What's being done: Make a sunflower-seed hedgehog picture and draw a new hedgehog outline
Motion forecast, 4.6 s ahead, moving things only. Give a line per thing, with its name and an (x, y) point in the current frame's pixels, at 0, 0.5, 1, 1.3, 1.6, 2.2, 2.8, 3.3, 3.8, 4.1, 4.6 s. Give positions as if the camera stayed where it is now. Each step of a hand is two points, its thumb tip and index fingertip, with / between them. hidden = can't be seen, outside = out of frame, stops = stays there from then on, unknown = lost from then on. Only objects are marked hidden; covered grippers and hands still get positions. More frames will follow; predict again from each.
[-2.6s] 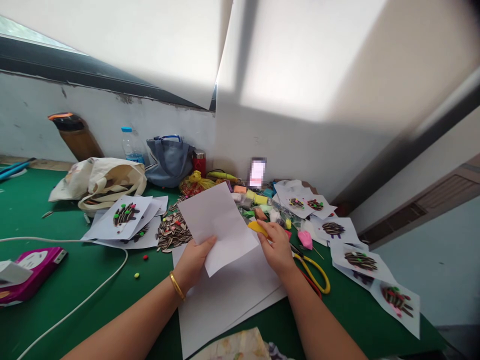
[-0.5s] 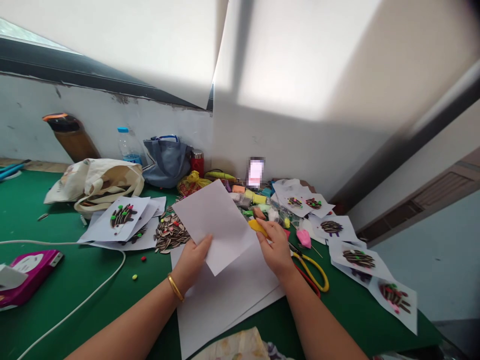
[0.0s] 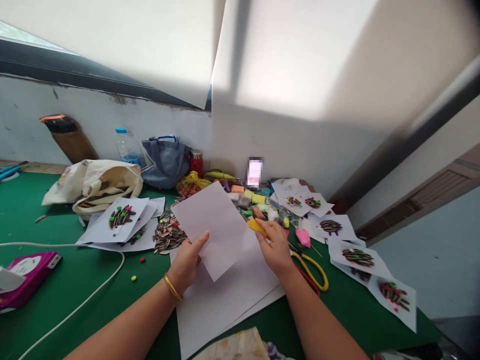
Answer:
folded white paper: (213, 228) (214, 230) (214, 231) (215, 231) (216, 232) (218, 234) (219, 234) (220, 235) (221, 237) stops
left hand: (209, 232)/(209, 227) (210, 232)/(208, 227) (210, 233)/(208, 228) (211, 234)/(209, 228) (212, 234)/(210, 229) (213, 235)/(212, 231) (214, 236)/(212, 231) (215, 237)/(213, 232) (217, 238)/(216, 234) stops

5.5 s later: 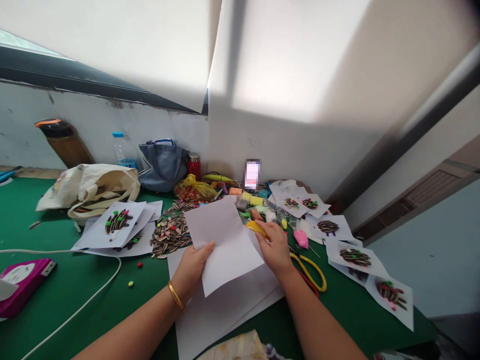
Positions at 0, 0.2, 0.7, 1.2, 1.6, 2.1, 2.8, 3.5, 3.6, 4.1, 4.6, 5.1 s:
folded white paper: (223, 243) (223, 243) (225, 245) (225, 245) (225, 245) (226, 246) (228, 247) (228, 250) stops

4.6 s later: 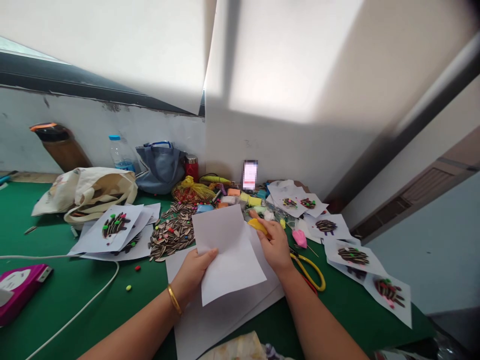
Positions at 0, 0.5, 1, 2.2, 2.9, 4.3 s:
yellow utility knife: (259, 227) (261, 226) (260, 226) (262, 225) (269, 222) (327, 259)
right hand: (260, 231)/(258, 219) (262, 230)/(260, 218) (261, 229)/(260, 218) (263, 228)/(262, 218) (272, 225)/(272, 215) (242, 237)/(241, 237)

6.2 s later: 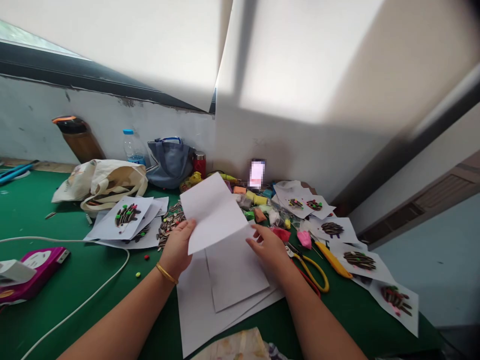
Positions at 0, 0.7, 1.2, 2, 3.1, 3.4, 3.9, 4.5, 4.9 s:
folded white paper: (213, 212) (227, 236) (227, 235) (232, 243) stops
left hand: (198, 220)/(197, 221) (213, 231)/(215, 227) (215, 233)/(216, 228) (219, 236)/(222, 236) stops
right hand: (249, 240)/(250, 229) (240, 251)/(238, 249) (241, 241)/(241, 235) (247, 235)/(245, 234) stops

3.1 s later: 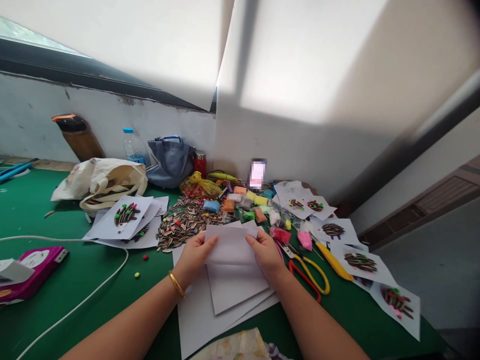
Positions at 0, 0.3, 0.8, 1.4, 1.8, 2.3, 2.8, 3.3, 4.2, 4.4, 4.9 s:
folded white paper: (232, 245) (231, 244) (231, 245) (231, 245) (232, 245) (230, 249) (233, 265) (232, 243) (234, 241) (235, 241) (230, 249)
left hand: (220, 238)/(221, 238) (220, 237)/(220, 238) (220, 238)/(221, 238) (220, 237)/(221, 236) (219, 237)/(221, 238) (219, 239)/(219, 243) (225, 249)/(225, 255) (220, 239)/(222, 229) (219, 236)/(222, 241) (223, 241)/(223, 233) (217, 236)/(217, 236)
right hand: (246, 236)/(244, 236) (246, 236)/(244, 236) (246, 236)/(245, 236) (246, 236)/(245, 237) (246, 236)/(244, 236) (246, 242)/(245, 235) (242, 256)/(238, 259) (243, 240)/(238, 242) (245, 236)/(240, 240) (244, 237)/(240, 240) (240, 241)/(235, 243)

